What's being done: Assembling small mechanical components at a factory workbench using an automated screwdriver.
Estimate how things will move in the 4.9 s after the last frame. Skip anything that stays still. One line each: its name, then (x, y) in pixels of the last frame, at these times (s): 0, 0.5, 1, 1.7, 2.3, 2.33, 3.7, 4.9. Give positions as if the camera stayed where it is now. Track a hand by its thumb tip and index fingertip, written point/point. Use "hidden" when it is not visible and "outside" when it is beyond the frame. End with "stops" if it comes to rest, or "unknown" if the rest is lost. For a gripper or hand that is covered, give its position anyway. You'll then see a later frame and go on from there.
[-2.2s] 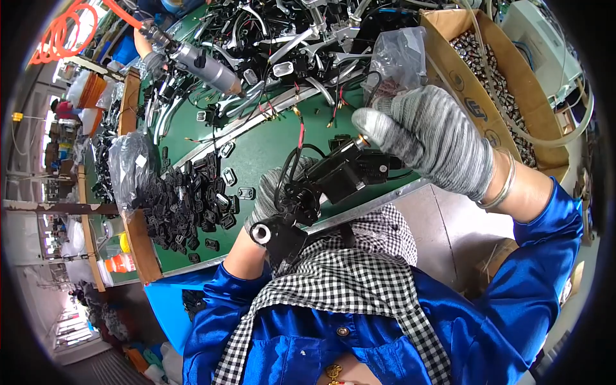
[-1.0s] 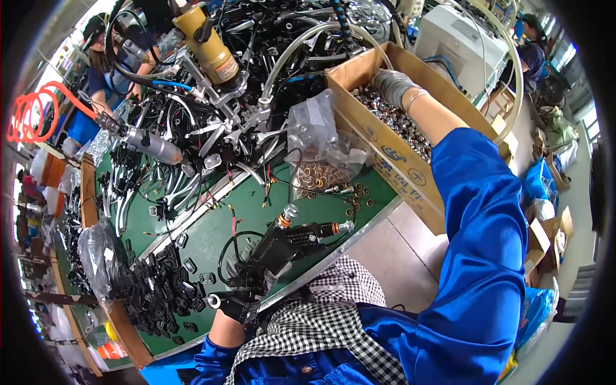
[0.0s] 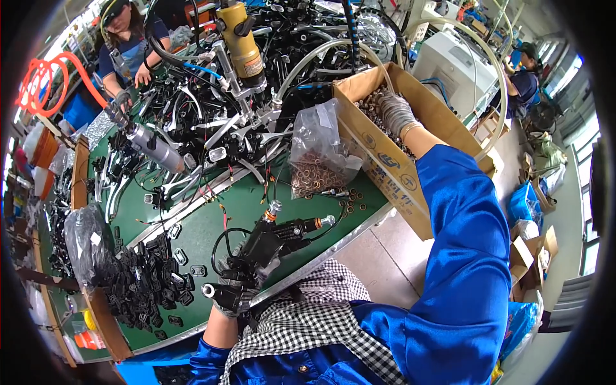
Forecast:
bunch of black brake lever assemblies: (260, 248) (247, 240) (238, 250) (251, 264) (260, 261) (260, 260) (258, 262) (84, 154)
silver banjo bolt: hidden (366, 84) (203, 237) (228, 244) (251, 238) (252, 238) (275, 225) hidden
left hand: (275, 261)/(267, 237) (262, 255)/(256, 229) (250, 269)/(241, 245) (257, 293)/(252, 262) (255, 286)/(248, 262) (255, 286)/(248, 262) (245, 275)/(237, 263) (93, 164)/(86, 168)
right hand: (384, 105)/(380, 101) (375, 92)/(367, 81) (219, 225)/(199, 219) (241, 240)/(226, 230) (246, 231)/(242, 215) (247, 230)/(242, 214) (260, 233)/(266, 216) (275, 281)/(273, 262)

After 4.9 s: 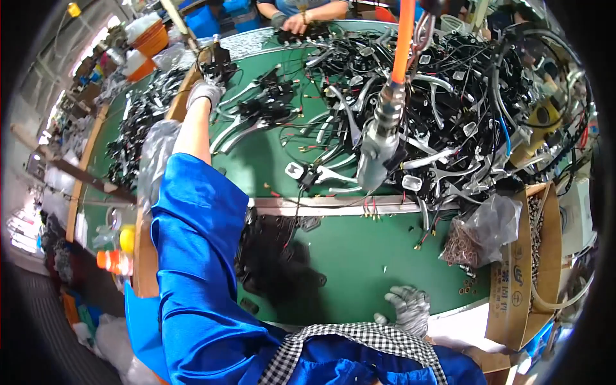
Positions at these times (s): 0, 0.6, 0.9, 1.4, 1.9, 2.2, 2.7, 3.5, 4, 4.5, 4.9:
bunch of black brake lever assemblies: (218, 65) (244, 91) (237, 102) stops
brake lever with silver handle: (310, 175) (310, 175) (332, 183) (370, 249) (375, 243) (379, 261) (382, 253) stops
brake lever with silver handle: (424, 187) (424, 187) (424, 187) (424, 187) (422, 191) (464, 241) (420, 275) (415, 279) stops
brake lever with silver handle: hidden hidden hidden hidden hidden hidden (410, 177) (410, 177) (419, 169) (408, 211) (391, 295)
left hand: (222, 82)/(209, 80) (247, 84)/(231, 75) (344, 175)/(343, 164) (366, 249)/(366, 244) (377, 221)/(385, 210) (408, 236)/(412, 216) (388, 278)/(379, 276) (380, 202)/(365, 201) (357, 173)/(348, 164) (400, 223)/(401, 212) (387, 306)/(388, 273)
right hand: (378, 314)/(389, 299) (376, 318)/(388, 301) (378, 313)/(388, 296) (399, 222)/(396, 205) (415, 184)/(421, 150) (430, 236)/(458, 198) (424, 273)/(436, 245) (428, 271)/(435, 245) (418, 170)/(422, 160) (394, 228)/(396, 219) (358, 317)/(356, 304)

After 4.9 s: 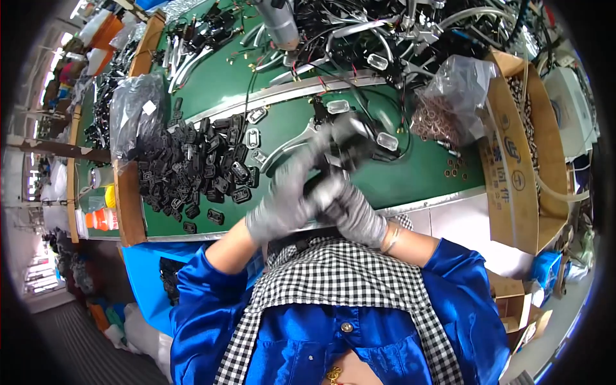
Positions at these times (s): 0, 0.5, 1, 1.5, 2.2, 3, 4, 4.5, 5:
brake lever with silver handle: (323, 115) (323, 115) (330, 118) (337, 129) stops
brake lever with silver handle: (342, 162) (384, 178) (355, 162) stops
black reservoir cap: hidden (255, 119) (255, 119) (254, 129) (267, 132) (293, 124) (335, 107) (344, 118) (335, 112)
left hand: (339, 175)/(334, 139) (356, 194)/(375, 176) (336, 144)/(314, 119) (239, 177)/(232, 171) (179, 151)/(175, 142) (256, 140)/(255, 129) (329, 113)/(328, 106) (332, 122)/(331, 108) (326, 120)/(326, 107)
right hand: (317, 202)/(313, 187) (444, 164)/(448, 146) (369, 178)/(371, 124) (265, 137)/(251, 126) (263, 129)/(259, 121) (304, 116)/(297, 104) (347, 110)/(341, 99) (353, 109)/(347, 109) (344, 105)/(343, 94)

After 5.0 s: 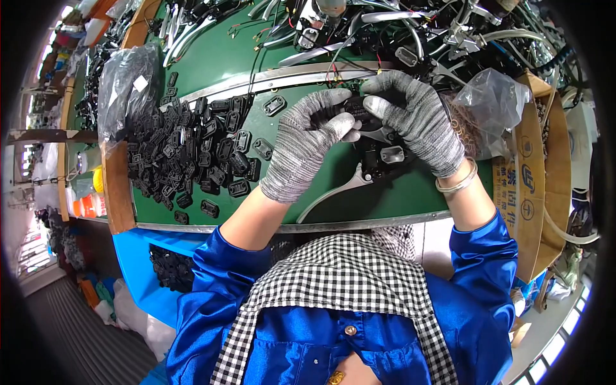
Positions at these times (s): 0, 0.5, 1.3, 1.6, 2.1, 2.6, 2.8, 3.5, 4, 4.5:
black reservoir cap: (358, 106) (367, 81) (372, 91) (371, 90) (371, 91) hidden hidden hidden (374, 96) (374, 96)
black reservoir cap: (274, 105) (274, 105) (274, 105) (274, 105) (274, 105) (278, 103) (289, 107) (284, 128) (374, 127) (392, 146)
left hand: (347, 115)/(348, 98) (329, 91)/(323, 81) (363, 104)/(354, 81) (367, 105)/(358, 81) (362, 101)/(356, 78) (268, 136)/(262, 128) (185, 141)/(180, 141) (236, 121)/(233, 107) (362, 140)/(364, 124) (381, 148)/(386, 133)
right hand: (370, 100)/(369, 86) (363, 76)/(361, 68) (384, 99)/(383, 86) (388, 107)/(383, 91) (384, 107)/(379, 89) (288, 101)/(280, 89) (289, 101)/(279, 91) (292, 118)/(284, 111) (386, 119)/(372, 110) (407, 149)/(411, 132)

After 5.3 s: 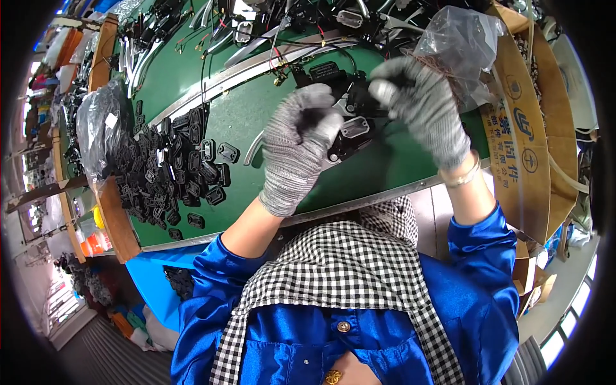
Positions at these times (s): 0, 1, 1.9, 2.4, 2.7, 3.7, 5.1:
black reservoir cap: (390, 89) (385, 89) (381, 91) hidden hidden hidden (379, 99)
black reservoir cap: (228, 152) (228, 152) (228, 152) (212, 147) (237, 136) (238, 120) (361, 157)
left hand: (339, 121)/(330, 98) (319, 132)/(314, 114) (324, 134)/(317, 113) (228, 188)/(221, 181) (155, 188)/(146, 185) (230, 133)/(229, 126) (356, 173)/(352, 143)
right hand: (373, 91)/(371, 82) (387, 93)/(389, 80) (390, 103)/(387, 88) (224, 144)/(207, 142) (239, 131)/(226, 123) (238, 126)/(236, 118) (374, 150)/(373, 131)

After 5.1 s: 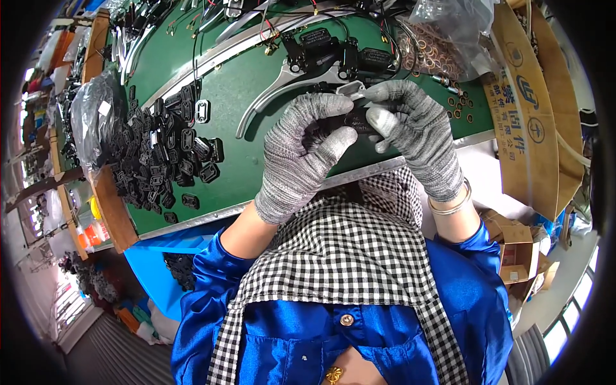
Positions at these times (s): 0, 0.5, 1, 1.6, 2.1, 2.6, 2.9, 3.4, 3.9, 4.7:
brake lever with silver handle: (342, 99) (334, 105) (346, 100) (356, 102) (363, 87) (361, 92) (359, 89) (359, 87) (359, 90) (388, 97)
black reservoir cap: (358, 120) (351, 92) (371, 91) stops
yellow automatic screwdriver: hidden hidden hidden hidden (517, 26) (436, 5) (428, 2) outside (402, 1) outside
left hand: (353, 137)/(348, 105) (355, 116)/(328, 79) (359, 102)/(341, 71) (361, 109)/(346, 86) (370, 93)/(351, 71) (366, 100)/(350, 77) (366, 94)/(344, 74) (369, 98)/(352, 70) (370, 98)/(349, 66) (397, 101)/(365, 63)
right hand: (372, 112)/(370, 94) (360, 84)/(357, 70) (377, 59)/(367, 38) unknown

